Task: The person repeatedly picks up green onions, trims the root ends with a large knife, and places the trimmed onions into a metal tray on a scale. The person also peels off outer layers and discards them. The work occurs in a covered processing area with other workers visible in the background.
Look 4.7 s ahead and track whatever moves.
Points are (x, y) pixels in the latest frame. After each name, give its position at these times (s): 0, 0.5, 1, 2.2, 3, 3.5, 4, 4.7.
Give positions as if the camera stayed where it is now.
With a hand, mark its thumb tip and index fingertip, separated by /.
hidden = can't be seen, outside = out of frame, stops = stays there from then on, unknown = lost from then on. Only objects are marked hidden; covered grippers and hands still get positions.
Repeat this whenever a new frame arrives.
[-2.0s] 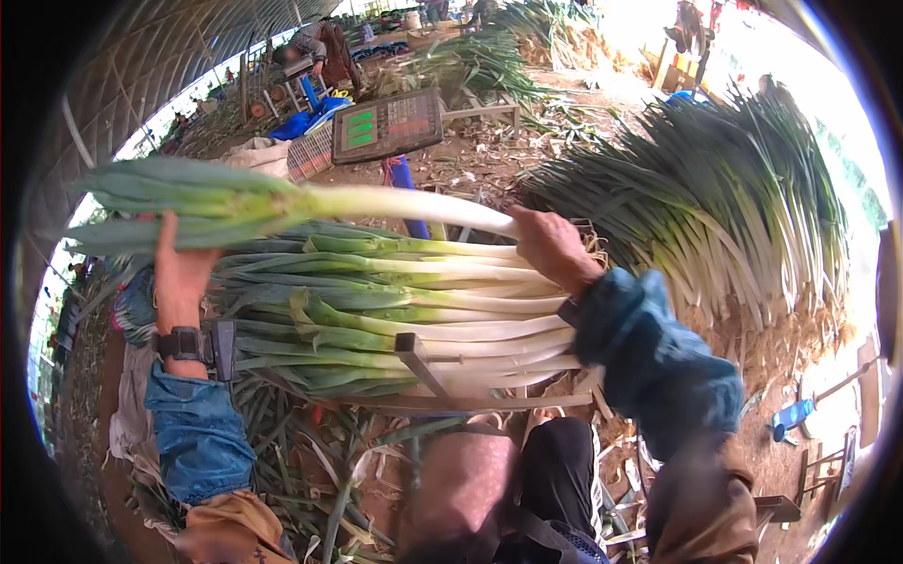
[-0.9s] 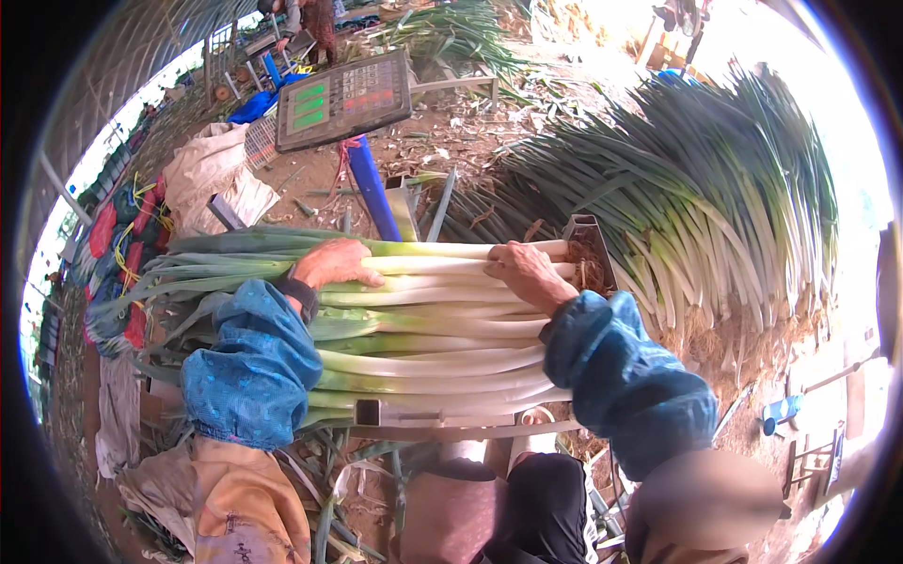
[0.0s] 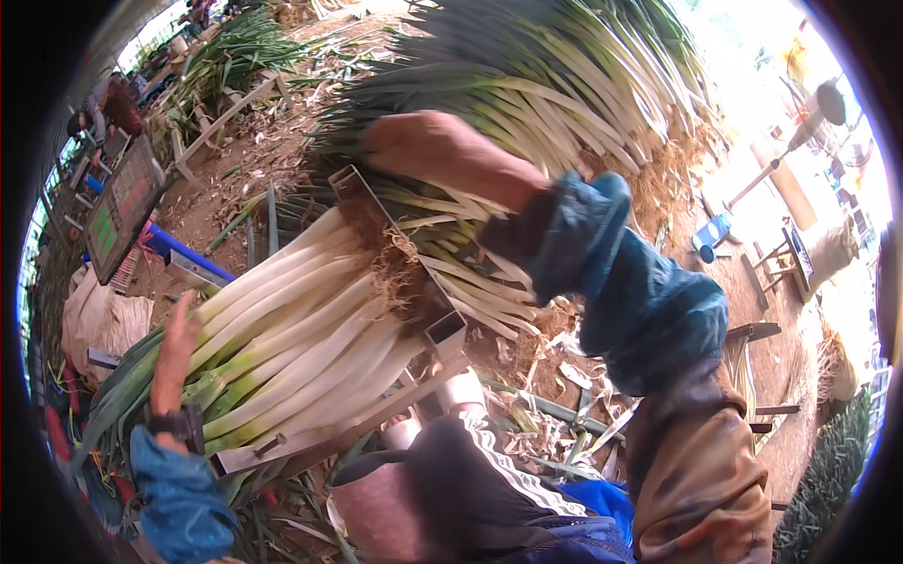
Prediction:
bunch of green onions: hidden (430, 278) (425, 278) (443, 270) (558, 330) (570, 332) (567, 330) (599, 271)
left hand: (199, 314)/(190, 291) (355, 520)/(341, 499) (346, 483)/(339, 466) (366, 468)/(362, 450) (555, 296)/(551, 299) (558, 298)/(549, 300) (571, 308)/(565, 314) (641, 278)/(598, 238)
right hand: (380, 165)/(372, 157) (493, 332)/(496, 317) (477, 300)/(486, 288) (527, 333)/(516, 318) (658, 457)/(641, 419) (659, 448)/(636, 406) (628, 444)/(620, 426) (661, 445)/(659, 425)

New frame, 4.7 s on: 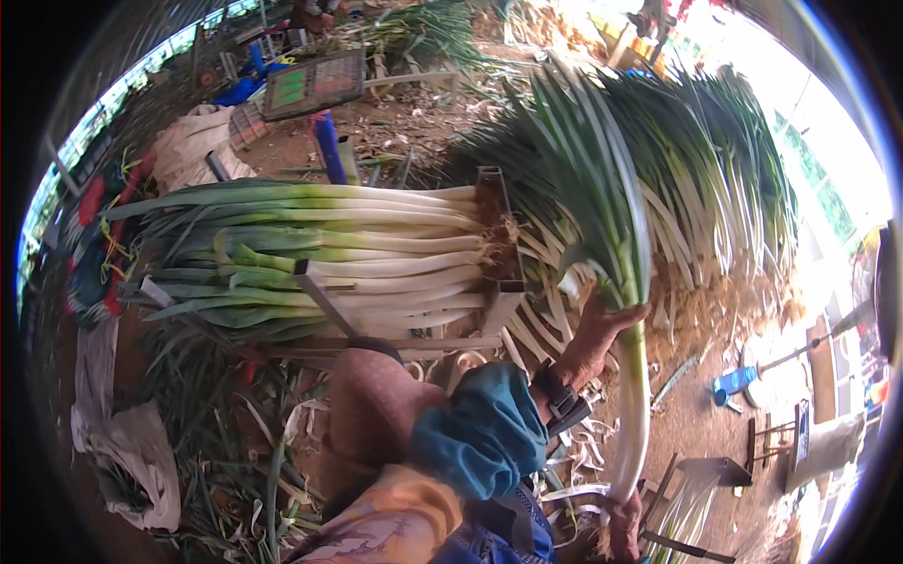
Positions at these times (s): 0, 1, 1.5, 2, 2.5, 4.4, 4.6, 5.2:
bunch of green onions: (625, 296) (310, 226) (294, 221) (305, 264) (309, 275) (277, 283) stops
left hand: (649, 310)/(634, 283) (212, 214)/(192, 179) (270, 230)/(282, 212) (288, 271)/(292, 243) (297, 284)/(298, 264) (240, 271)/(224, 258) (248, 259)/(227, 251) (235, 210)/(236, 208)
right hand: (608, 497)/(613, 485) (435, 244)/(442, 220) (450, 243)/(443, 216) (455, 275)/(439, 249) (400, 303)/(385, 266) (379, 318)/(359, 262) (377, 317)/(356, 261) (373, 313)/(359, 263)

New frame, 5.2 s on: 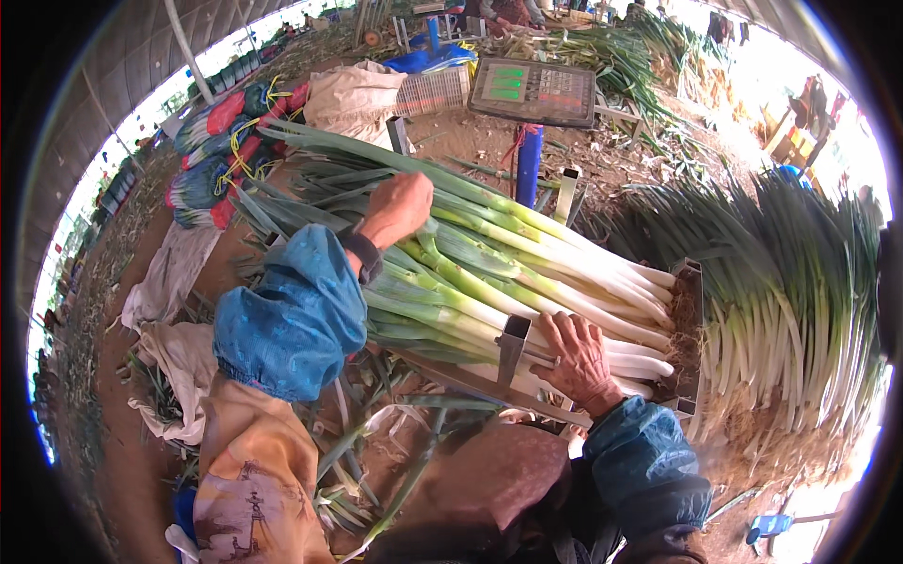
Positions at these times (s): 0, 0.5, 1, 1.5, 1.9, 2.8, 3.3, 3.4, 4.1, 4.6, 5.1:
bunch of green onions: (440, 293) (433, 292) (437, 293) (441, 295) (443, 295) (436, 301) (444, 302) (443, 300) (448, 288) (473, 300) (473, 300)
left hand: (418, 199)/(417, 196) (384, 230)/(385, 217) (379, 231)/(376, 229) (375, 224)/(375, 227) (369, 218)/(374, 225) (324, 318)/(319, 315) (362, 249)/(337, 264) (357, 242)/(339, 254) (321, 231)/(308, 229) (547, 471)/(537, 436) (563, 441)/(562, 422)
right hand: (536, 370)/(545, 316) (535, 370)/(545, 314) (535, 371)/(544, 312) (536, 371)/(544, 312) (535, 369)/(541, 312) (537, 370)/(543, 311) (537, 370)/(543, 309) (536, 369)/(543, 309) (525, 366)/(542, 309) (678, 408)/(690, 395) (635, 402)/(646, 399)

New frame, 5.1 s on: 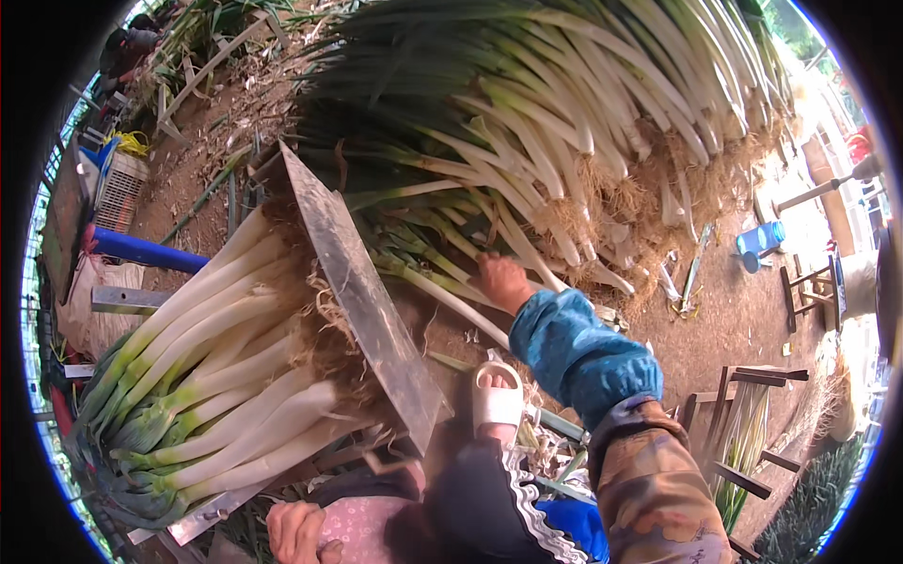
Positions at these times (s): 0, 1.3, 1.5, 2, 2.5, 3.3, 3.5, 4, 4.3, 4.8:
green onion with bent leaf: hidden hidden hidden (446, 174) (451, 183) (614, 373) (615, 420) hidden (98, 454) (149, 393)
long green onion: hidden hidden hidden hidden (464, 189) (601, 439) (600, 489) hidden (119, 459) (168, 401)
left hand: (331, 539)/(318, 515) (341, 517)/(333, 496) (339, 513)/(334, 495) (344, 519)/(335, 502) (365, 535)/(350, 512) (623, 305)/(616, 280) (587, 269)/(601, 251) unknown
right hand: (472, 284)/(484, 265) (490, 173)/(492, 161) (483, 181)/(488, 171) (500, 218)/(505, 203) (514, 267)/(512, 251) (712, 562)/(702, 524) outside/(690, 563) unknown

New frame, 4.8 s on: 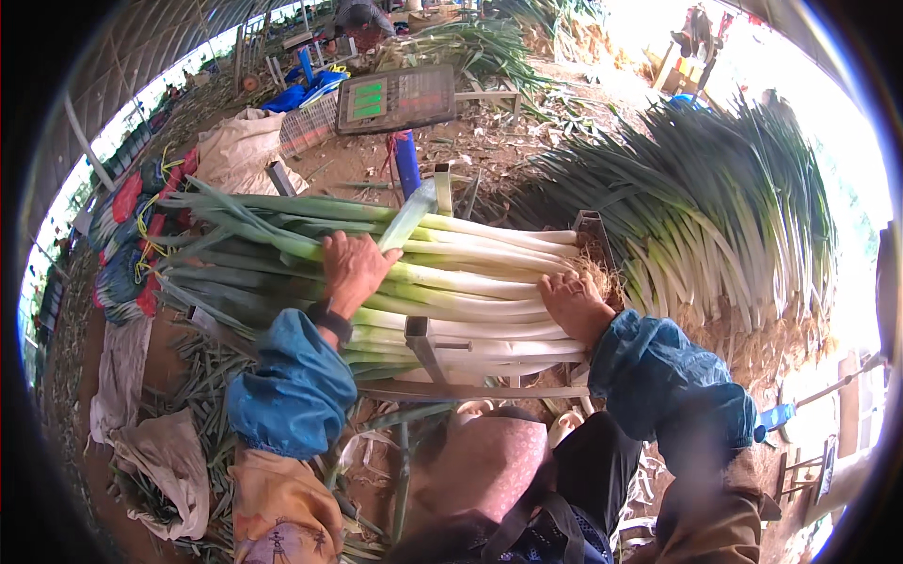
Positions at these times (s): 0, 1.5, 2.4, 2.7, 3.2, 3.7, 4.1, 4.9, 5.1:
green onion with bent leaf: (388, 254) (394, 255) (139, 290) (159, 371) (293, 390) (295, 402) (407, 330) (327, 373) (344, 374)
long green onion: (392, 272) (373, 281) hidden hidden hidden hidden hidden hidden hidden
torn onion leaf: (409, 216) (73, 378) hidden hidden hidden hidden hidden hidden hidden
outer onion layer: hidden hidden hidden (89, 331) (236, 350) (203, 434) (216, 546) hidden hidden
left hand: (395, 252)/(369, 245) (78, 386)/(81, 374) (135, 360)/(132, 312) (182, 395)/(173, 363) (288, 420)/(289, 400) (220, 449)/(226, 445) (222, 542)/(216, 537) (346, 436)/(331, 399) (349, 426)/(325, 395)
right hand: (557, 300)/(549, 280) (460, 280)/(465, 273) (253, 373)/(283, 357) (229, 434)/(239, 348) (240, 384)/(246, 355) (256, 393)/(257, 375) (487, 239)/(450, 236) (343, 380)/(330, 282) (346, 338)/(357, 279)

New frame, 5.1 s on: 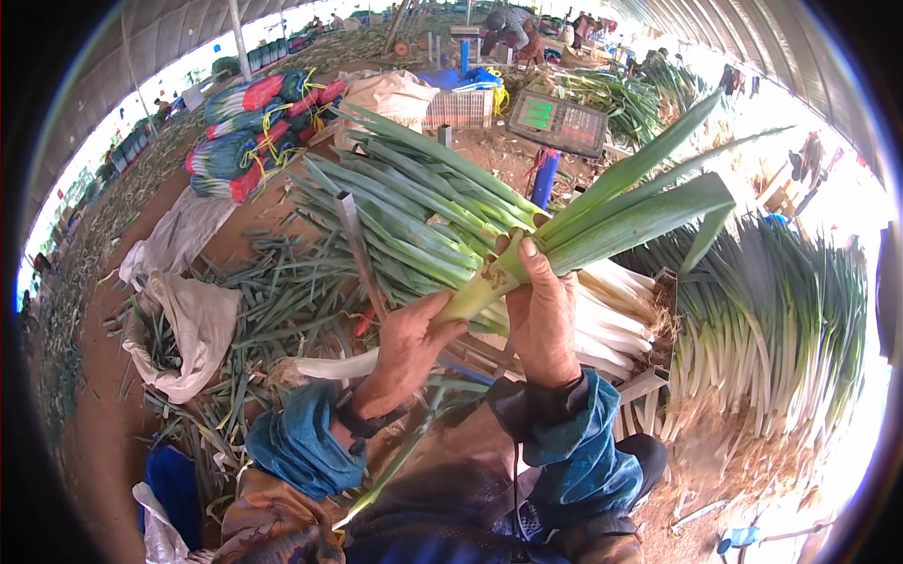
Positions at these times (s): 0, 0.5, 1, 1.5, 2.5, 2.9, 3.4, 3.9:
green onion with bent leaf: (494, 279) (503, 291) (511, 301) (530, 302) (594, 290) (545, 290) (548, 299) (561, 302)
left hand: (464, 326)/(456, 295) (456, 317)/(453, 305) (500, 329)/(486, 288) (508, 322)/(504, 307) (262, 400)/(264, 391) (409, 346)/(419, 335) (524, 319)/(526, 301) (545, 314)/(548, 294)
right hand: (530, 245)/(537, 221) (540, 262)/(554, 235) (541, 278)/(558, 246) (547, 297)/(565, 259) (626, 270)/(630, 241) (576, 274)/(580, 222) (585, 263)/(595, 251) (590, 277)/(602, 263)

